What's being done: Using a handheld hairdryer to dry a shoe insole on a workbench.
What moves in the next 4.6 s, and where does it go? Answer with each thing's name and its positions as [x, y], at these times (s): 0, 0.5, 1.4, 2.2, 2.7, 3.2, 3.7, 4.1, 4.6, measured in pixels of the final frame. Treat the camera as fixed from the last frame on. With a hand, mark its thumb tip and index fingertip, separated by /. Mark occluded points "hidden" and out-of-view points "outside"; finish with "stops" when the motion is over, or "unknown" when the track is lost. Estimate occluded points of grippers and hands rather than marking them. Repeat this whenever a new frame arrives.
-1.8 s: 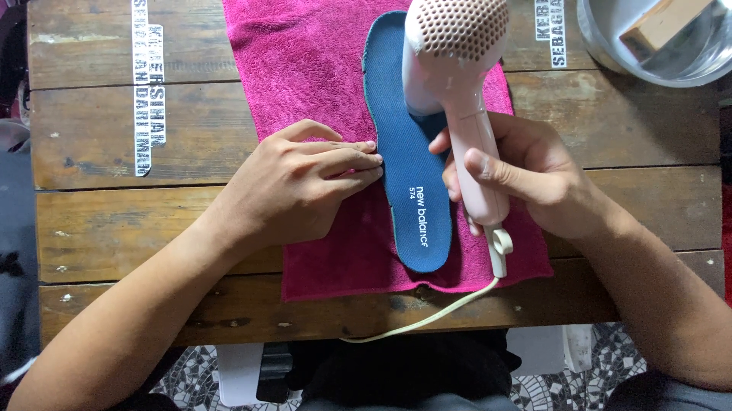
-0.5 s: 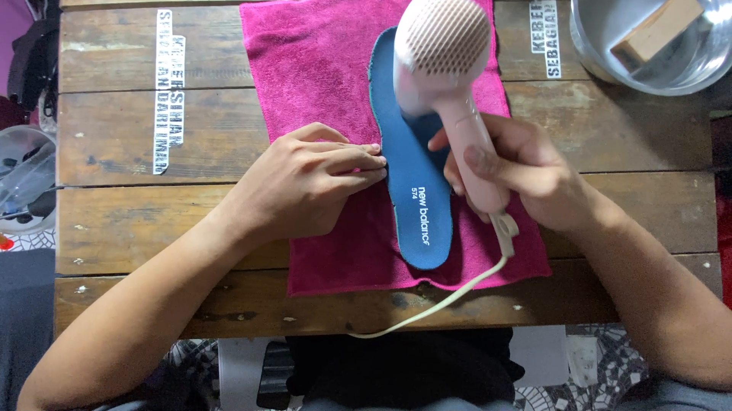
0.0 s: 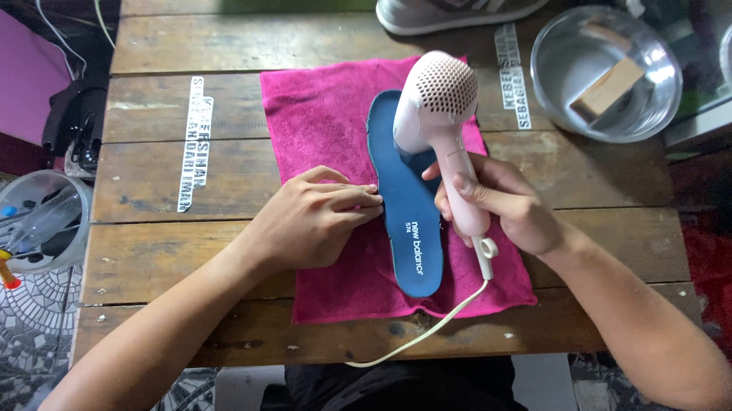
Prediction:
pale pink hairdryer: [440, 126] [440, 137] [455, 257] [457, 253] [448, 182] [426, 110] [412, 139] [420, 131] [421, 128]
left hand: [353, 216]/[377, 218] [358, 196]/[357, 120] [356, 200]/[351, 120] [344, 233]/[354, 132] [348, 228]/[377, 171] [337, 271]/[383, 191] [357, 269]/[384, 193] [365, 258]/[383, 191] [369, 249]/[386, 188]
right hand: [455, 178]/[428, 176] [449, 184]/[437, 194] [476, 316]/[460, 316] [471, 318]/[457, 319] [469, 237]/[456, 251] [446, 147]/[437, 170] [440, 184]/[433, 196] [448, 174]/[440, 188] [444, 168]/[436, 180]

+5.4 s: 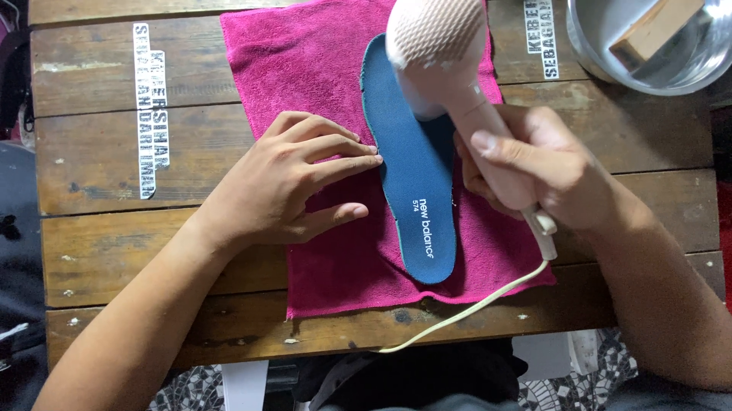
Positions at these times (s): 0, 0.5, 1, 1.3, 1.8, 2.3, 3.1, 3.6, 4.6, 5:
pale pink hairdryer: [451, 89] [434, 97] [440, 88] [432, 104] [436, 89] [445, 84] [437, 89] [433, 87] [433, 96] [434, 80]
left hand: [370, 213]/[384, 162] [370, 207]/[384, 163] [370, 207]/[386, 163] [370, 205]/[384, 165] [370, 207]/[383, 164] [371, 207]/[383, 162] [380, 222]/[378, 151] [382, 230]/[379, 155] [378, 205]/[377, 150] [377, 203]/[382, 153]
right hand: [474, 140]/[474, 158] [467, 151]/[458, 171] [464, 146]/[457, 162] [460, 158]/[459, 178] [458, 149]/[458, 168] [468, 145]/[470, 165] [464, 142]/[457, 165] [462, 138]/[446, 157] [461, 148]/[449, 165] [458, 130]/[453, 155]

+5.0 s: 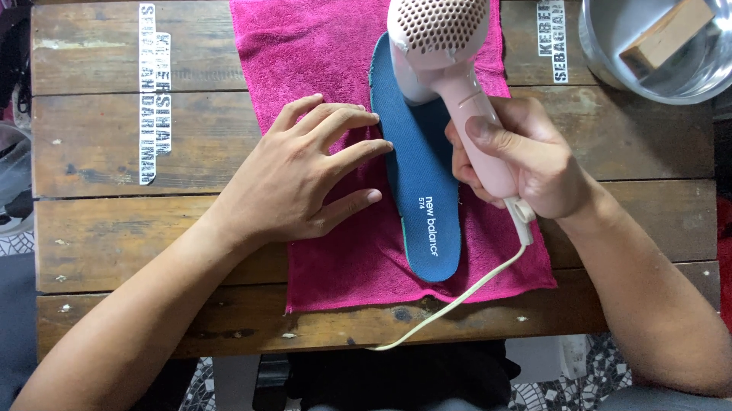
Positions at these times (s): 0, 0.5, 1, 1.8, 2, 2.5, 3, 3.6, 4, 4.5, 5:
pale pink hairdryer: [448, 74] [452, 74] [448, 88] [447, 82] [442, 70] [450, 61] [435, 62] [431, 73] [432, 76] [434, 70] [439, 89]
right hand: [471, 127]/[463, 152] [477, 131]/[466, 151] [481, 142]/[467, 162] [473, 136]/[465, 158] [465, 124]/[457, 147] [471, 121]/[456, 137] [451, 137]/[451, 151] [446, 143]/[460, 160] [451, 142]/[463, 162] [456, 150]/[464, 163] [465, 142]/[455, 161]

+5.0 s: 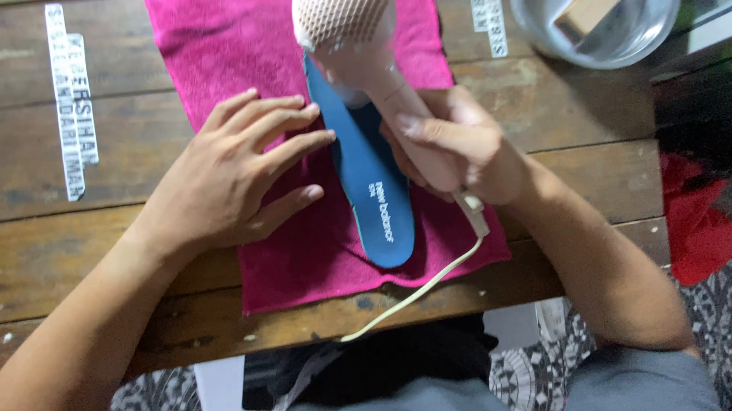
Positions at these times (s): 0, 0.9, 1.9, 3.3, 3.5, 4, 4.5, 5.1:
pale pink hairdryer: [364, 66] [367, 65] [354, 38] [378, 54] [413, 78] [388, 61] [401, 62] [418, 91]
left hand: [326, 191]/[336, 133] [342, 214]/[357, 183] [350, 225]/[355, 225] [306, 159]/[300, 98] [306, 162]/[299, 93] [316, 168]/[296, 78] [317, 169]/[292, 76] [315, 171]/[315, 95]
right hand: [396, 120]/[394, 140] [396, 117]/[409, 143] [385, 78]/[373, 97] [389, 79]/[389, 97] [403, 71]/[400, 77] [403, 91]/[407, 110] [409, 90]/[430, 114] [446, 134]/[473, 158]

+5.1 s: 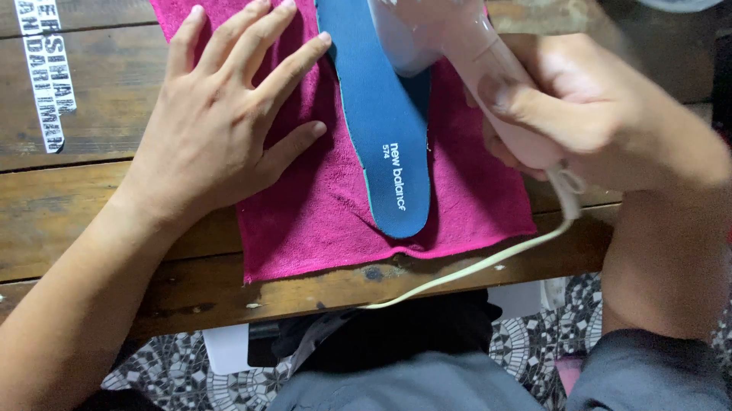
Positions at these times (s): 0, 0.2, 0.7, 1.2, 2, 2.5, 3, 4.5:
pale pink hairdryer: [452, 34] [453, 37] [458, 75] [456, 99] [465, 160] [468, 188] [470, 200] [456, 217]
left hand: [324, 129]/[327, 36] [323, 124]/[331, 40] [319, 127]/[342, 64] [319, 132]/[355, 98] [325, 137]/[365, 126] [314, 134]/[365, 124] [314, 137]/[360, 130] [386, 310]/[329, 280]
right hand: [482, 89]/[509, 120] [479, 92]/[538, 136] [499, 127]/[541, 161] [491, 188]/[537, 177] [501, 242]/[558, 195] [510, 264]/[560, 212] [554, 240]/[558, 221] [500, 269]/[527, 260]

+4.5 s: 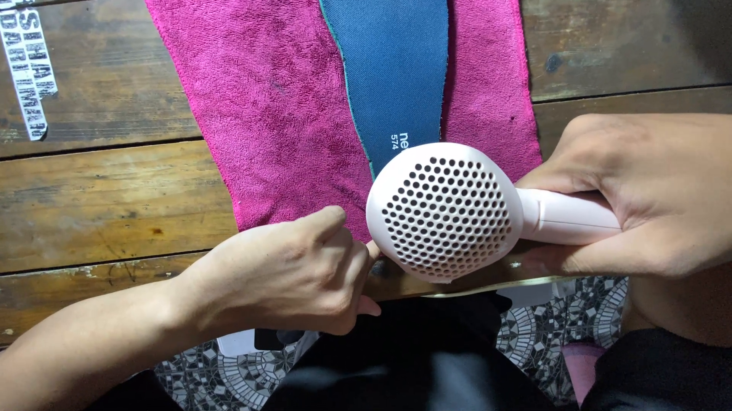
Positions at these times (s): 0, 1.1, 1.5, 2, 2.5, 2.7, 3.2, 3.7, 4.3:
pale pink hairdryer: [471, 213] [474, 229] [474, 219] [465, 206] [462, 201] [447, 173] [468, 74] [493, 14] [493, 2]
left hand: [393, 309]/[332, 276] [393, 318]/[327, 286] [389, 287]/[320, 276] [361, 156]/[343, 30] [360, 155]/[340, 27] [348, 148]/[330, 24] [300, 119]/[326, 20] [383, 235]/[420, 171] [390, 273]/[425, 191]
right hand: [520, 272]/[551, 263] [517, 283]/[541, 274] [522, 281]/[535, 266] [524, 285]/[537, 249] [510, 270]/[537, 245] [495, 252]/[532, 216] [487, 181]/[575, 128] [485, 131]/[561, 122] [482, 116]/[546, 114]

